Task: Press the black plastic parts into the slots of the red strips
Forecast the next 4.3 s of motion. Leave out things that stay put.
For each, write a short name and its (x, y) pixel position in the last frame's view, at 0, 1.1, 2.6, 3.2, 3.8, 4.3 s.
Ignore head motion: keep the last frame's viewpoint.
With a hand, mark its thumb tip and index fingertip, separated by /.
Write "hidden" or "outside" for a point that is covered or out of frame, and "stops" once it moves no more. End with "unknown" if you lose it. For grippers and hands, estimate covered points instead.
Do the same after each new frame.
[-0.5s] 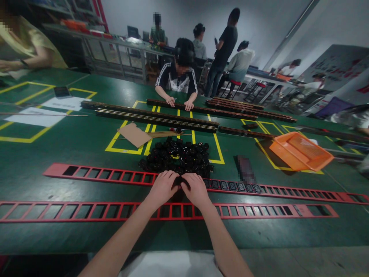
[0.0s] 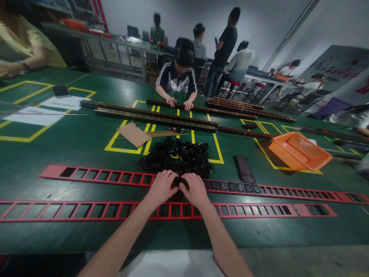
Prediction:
black plastic part: hidden (206, 163) (209, 161) (209, 161) (205, 163) (199, 168)
left hand: (177, 186)/(178, 178) (178, 187)/(178, 179) (185, 188)/(189, 176) (162, 186)/(165, 176) (168, 189)/(169, 178) (172, 190)/(173, 178)
right hand: (182, 183)/(180, 179) (203, 162)/(205, 160) (209, 163)/(209, 159) (213, 166)/(208, 155) (210, 168)/(203, 159) (196, 170)/(199, 160)

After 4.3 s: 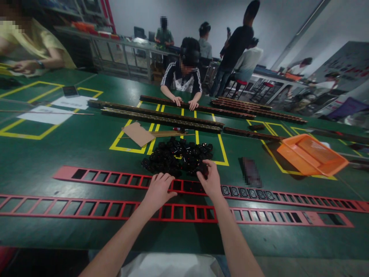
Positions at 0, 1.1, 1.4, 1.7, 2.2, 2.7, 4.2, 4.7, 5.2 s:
black plastic part: (203, 169) (178, 182) stops
right hand: (199, 172)/(203, 161) (180, 188)/(177, 173) (179, 190)/(176, 179) stops

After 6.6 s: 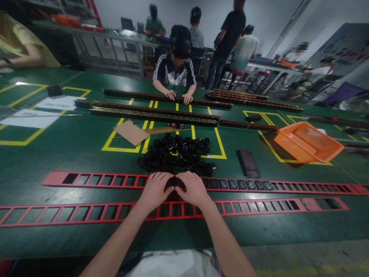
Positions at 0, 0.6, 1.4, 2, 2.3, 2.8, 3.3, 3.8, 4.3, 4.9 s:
left hand: (171, 186)/(174, 177) (171, 184)/(175, 177) (171, 184)/(175, 178) (171, 184)/(176, 177) (171, 184)/(176, 177) (170, 185)/(174, 177) (150, 172)/(154, 165) (144, 167)/(144, 158) (145, 168)/(140, 163) (142, 168)/(140, 156)

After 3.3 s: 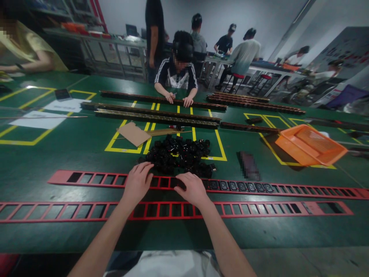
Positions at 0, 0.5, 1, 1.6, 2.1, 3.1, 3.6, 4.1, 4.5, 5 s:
black plastic part: hidden (144, 165) (140, 167) (141, 164) (162, 179) (170, 185) stops
red slotted strip holding black parts: (206, 185) (206, 185) (206, 185) (206, 185) (213, 187) stops
left hand: (151, 173)/(155, 165) (146, 167)/(145, 159) (146, 168)/(142, 163) (144, 168)/(141, 157) (164, 182)/(166, 164) (166, 190)/(175, 175) (169, 189)/(172, 177) stops

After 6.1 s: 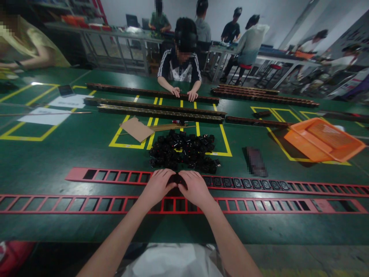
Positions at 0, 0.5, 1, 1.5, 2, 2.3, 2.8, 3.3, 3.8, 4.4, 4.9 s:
left hand: (174, 183)/(176, 175) (173, 182)/(177, 175) (173, 182)/(176, 175) (173, 181)/(177, 174) (173, 182)/(176, 175) (173, 182)/(176, 174) (173, 181)/(176, 175) (173, 182)/(177, 174) (173, 184)/(178, 173) (164, 172)/(166, 164) (158, 155)/(158, 146)

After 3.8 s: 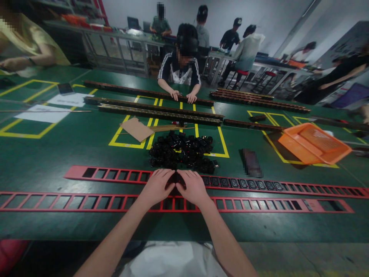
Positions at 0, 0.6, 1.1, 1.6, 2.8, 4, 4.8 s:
black plastic part: hidden hidden (155, 154) (151, 155) (161, 169) (168, 175) (170, 172)
left hand: (172, 183)/(177, 173) (163, 172)/(166, 164) (158, 155)/(158, 147) (155, 155)/(152, 153) (162, 174)/(167, 162) (174, 179)/(173, 167) (170, 174)/(172, 165)

